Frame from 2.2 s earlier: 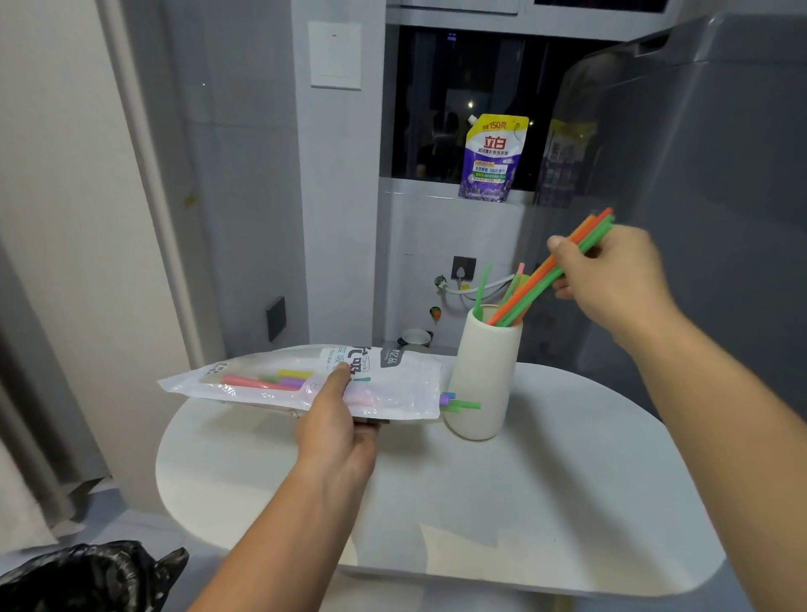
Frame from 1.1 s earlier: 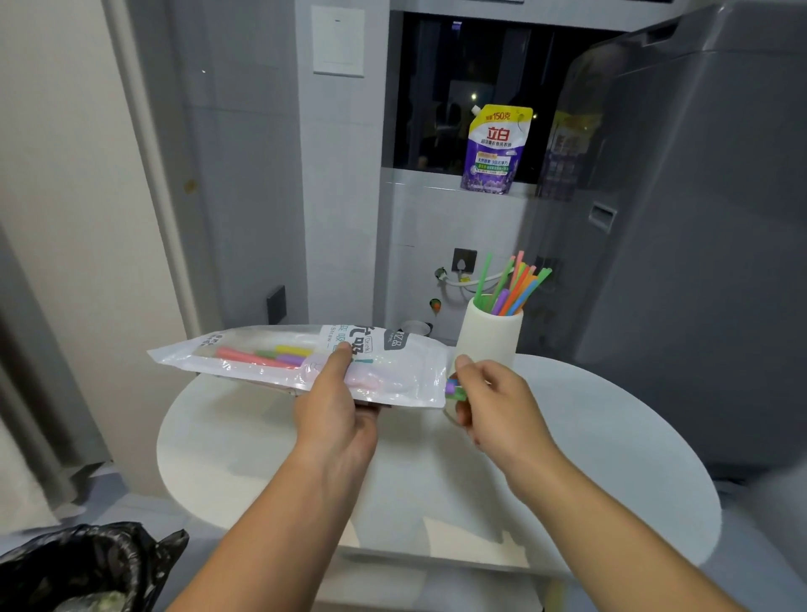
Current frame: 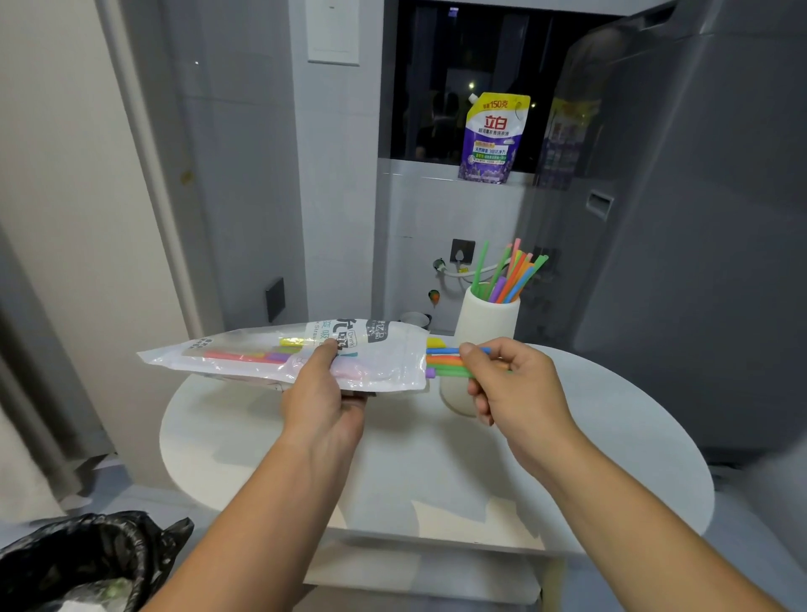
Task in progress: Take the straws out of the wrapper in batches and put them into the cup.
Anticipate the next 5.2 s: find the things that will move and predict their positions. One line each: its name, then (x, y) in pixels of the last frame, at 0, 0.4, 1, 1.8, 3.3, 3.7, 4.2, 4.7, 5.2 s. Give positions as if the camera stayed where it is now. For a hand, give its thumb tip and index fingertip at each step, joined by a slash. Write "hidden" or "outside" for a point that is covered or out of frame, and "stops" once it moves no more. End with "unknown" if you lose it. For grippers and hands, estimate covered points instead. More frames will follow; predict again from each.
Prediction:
plastic straw wrapper: (296, 356) (301, 357) (307, 360) (292, 356) (302, 357) (307, 359) (311, 359) (308, 353) (307, 331)
bunch of blue, orange and green straws: (403, 361) (441, 356) (443, 359) (538, 311) (576, 226) (517, 248) (487, 283) (498, 273) (498, 273)
bunch of thick yellow and purple straws: (357, 357) (361, 358) (367, 361) (356, 350) (363, 355) (367, 355) (372, 356) (368, 350) (386, 350)
pair of thick pink straws: (288, 363) (290, 363) (298, 366) (285, 365) (296, 365) (298, 364) (303, 364) (299, 358) (303, 327)
left hand: (347, 339)/(336, 334) (351, 339)/(338, 336) (358, 343)/(349, 337) (342, 337)/(335, 334) (352, 342)/(343, 337) (353, 344)/(345, 339) (357, 344)/(347, 340) (354, 337)/(347, 330) (370, 328)/(349, 319)
right hand: (462, 344)/(465, 365) (492, 321)/(484, 343) (465, 339)/(450, 346) (565, 278)/(553, 299) (580, 189)/(584, 220) (500, 228)/(526, 246) (494, 249)/(496, 249) (510, 292)/(507, 333) (466, 348)/(435, 371)

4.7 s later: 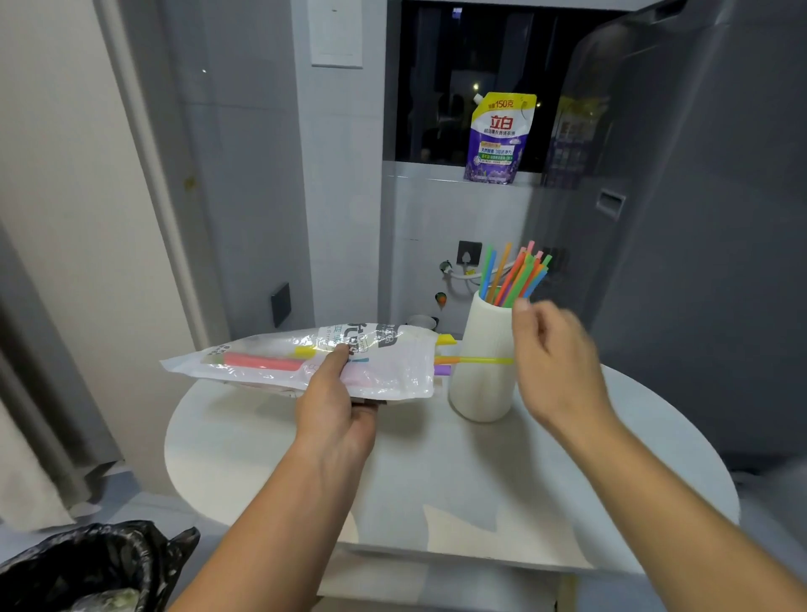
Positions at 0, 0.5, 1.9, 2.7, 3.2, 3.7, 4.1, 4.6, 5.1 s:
plastic straw wrapper: (313, 361) (311, 338) (325, 368) (298, 366) (307, 367) (319, 368) (325, 370) (330, 368) (332, 368)
bunch of thick yellow and purple straws: (373, 357) (392, 357) (442, 369) (559, 305) (651, 252) (596, 227) (546, 235) (514, 272) (508, 283)
pair of thick pink straws: (303, 366) (307, 335) (329, 373) (313, 375) (321, 375) (328, 376) (334, 375) (338, 373) (340, 372)
left hand: (359, 345)/(352, 337) (375, 335)/(354, 326) (376, 355)/(365, 346) (348, 349)/(342, 343) (354, 352)/(346, 347) (364, 356)/(352, 349) (368, 355)/(359, 348) stops
right hand: (521, 297)/(517, 340) (474, 355)/(443, 379) (486, 349)/(478, 357) (599, 267)/(585, 291) (704, 200)/(682, 237) (617, 178)/(611, 216) (552, 186)/(557, 218) (488, 263)/(523, 251) (495, 263)/(507, 227)

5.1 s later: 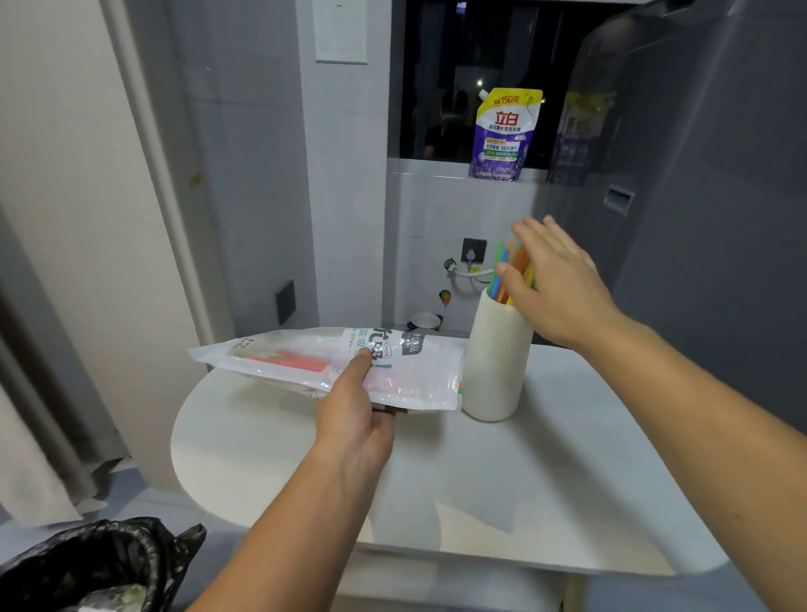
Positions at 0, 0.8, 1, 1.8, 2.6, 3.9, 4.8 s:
plastic straw wrapper: (338, 366) (351, 309) (336, 335) (326, 363) (342, 366) (322, 365) (331, 366)
bunch of orange, pink and green straws: hidden (373, 329) (379, 361) (436, 370) (468, 366) (590, 304) (699, 228)
thin pink bendy straw: hidden hidden hidden hidden (459, 376) (556, 319) (614, 249)
pair of thick pink straws: (347, 370) (386, 329) (372, 351) (393, 379) (403, 388) (388, 379) (395, 385)
left hand: (380, 350)/(370, 342) (416, 337)/(398, 317) (386, 342)/(371, 327) (369, 352)/(357, 340) (384, 355)/(372, 344) (365, 355)/(359, 347) (375, 356)/(366, 350)
right hand: (503, 261)/(515, 224) (490, 391)/(446, 375) (471, 387)/(457, 413) (511, 366)/(506, 383) (520, 354)/(527, 366) (632, 269)/(607, 290) (733, 186)/(711, 211)

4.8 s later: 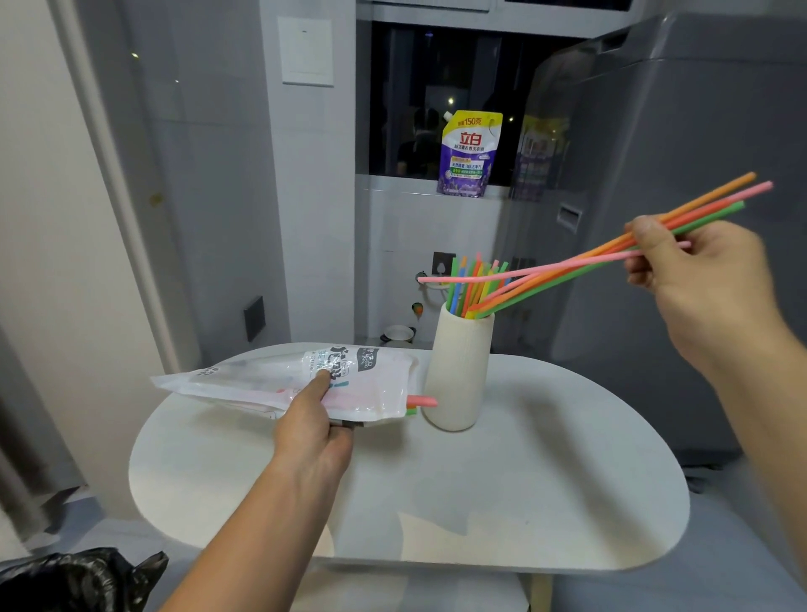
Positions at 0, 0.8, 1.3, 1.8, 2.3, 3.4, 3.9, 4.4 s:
plastic straw wrapper: (295, 382) (303, 385) (304, 385) (306, 385) (305, 386) (303, 387) (307, 384) (323, 387)
bunch of orange, pink and green straws: (612, 250) (583, 221) (585, 211) (568, 209) (525, 241) (484, 274) (485, 282) (485, 282)
thin pink bendy straw: (552, 266) (529, 252) (522, 248) (508, 241) (469, 280) (462, 314) (540, 251) (572, 247)
pair of thick pink straws: (359, 399) (365, 400) (366, 400) (366, 401) (367, 402) (366, 401) (369, 401) (383, 404)
left hand: (338, 371)/(330, 365) (343, 372)/(332, 365) (344, 372)/(333, 365) (343, 373)/(329, 365) (345, 375)/(333, 366) (344, 374)/(334, 365) (348, 374)/(336, 365) (364, 378)/(352, 368)
right hand: (646, 211)/(629, 233) (594, 183)/(591, 197) (597, 168)/(597, 189) (578, 169)/(576, 182) (525, 213)/(526, 226) (478, 283)/(502, 250) (582, 181)/(619, 189) (604, 173)/(647, 180)

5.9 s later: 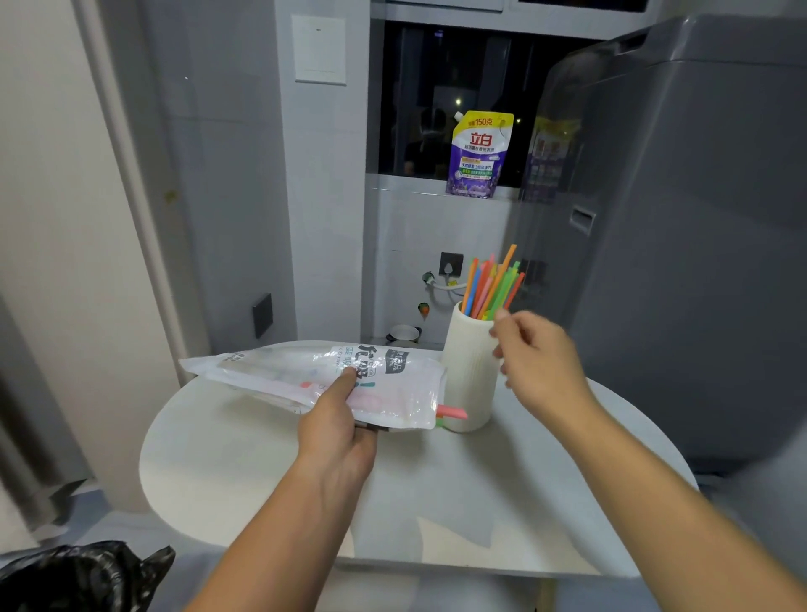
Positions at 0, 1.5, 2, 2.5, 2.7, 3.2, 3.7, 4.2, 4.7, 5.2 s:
plastic straw wrapper: (323, 382) (314, 349) (322, 369) (326, 374) (325, 378) (293, 385) (299, 381) stops
pair of thick pink straws: (385, 400) (407, 390) (449, 378) (465, 369) (489, 359) (610, 261) (533, 262) (498, 278) (481, 296) (481, 292)
bunch of green and orange straws: hidden (320, 362) (334, 384) (338, 384) (343, 384) (325, 387) stops
left hand: (365, 370)/(356, 362) (378, 347)/(372, 336) (381, 359)/(374, 351) (379, 365)/(374, 354) (371, 364)/(368, 357) (347, 366)/(343, 360) (349, 365)/(347, 358) stops
right hand: (500, 310)/(494, 342) (466, 387)/(462, 401) (472, 371)/(468, 369) (502, 349)/(488, 355) (525, 337)/(508, 344) (644, 225)/(627, 246) (535, 232)/(533, 251) (495, 251)/(519, 220) (487, 267)/(489, 264) (528, 280)/(510, 295)

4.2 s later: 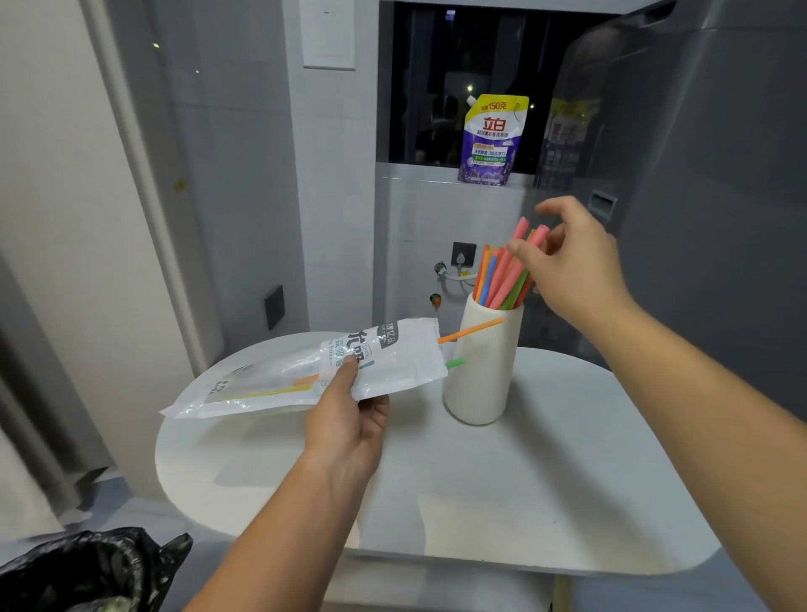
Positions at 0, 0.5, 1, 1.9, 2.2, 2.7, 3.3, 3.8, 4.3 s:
plastic straw wrapper: (313, 371) (314, 372) (313, 369) (354, 299) (322, 291) (295, 321) (306, 337) (311, 344) (299, 358)
pair of thick pink straws: (514, 265) (497, 285) stops
bunch of green and orange straws: (343, 377) (345, 377) (340, 376) (388, 351) (380, 350) (383, 361) (420, 367) (456, 368) (548, 303)
left hand: (361, 356)/(358, 351) (362, 357)/(359, 353) (361, 351)/(360, 346) (440, 365)/(433, 333) (411, 341)/(402, 326) (367, 332)/(353, 316) (375, 337)/(362, 324) (378, 340)/(363, 323) (351, 341)/(342, 334)
right hand: (512, 237)/(537, 204) (503, 254)/(505, 251) (547, 267)/(528, 283) (513, 387)/(460, 382) (466, 387)/(462, 402) (467, 392)/(469, 389) (490, 363)/(481, 365) (502, 355)/(491, 360) (575, 275)/(560, 296)

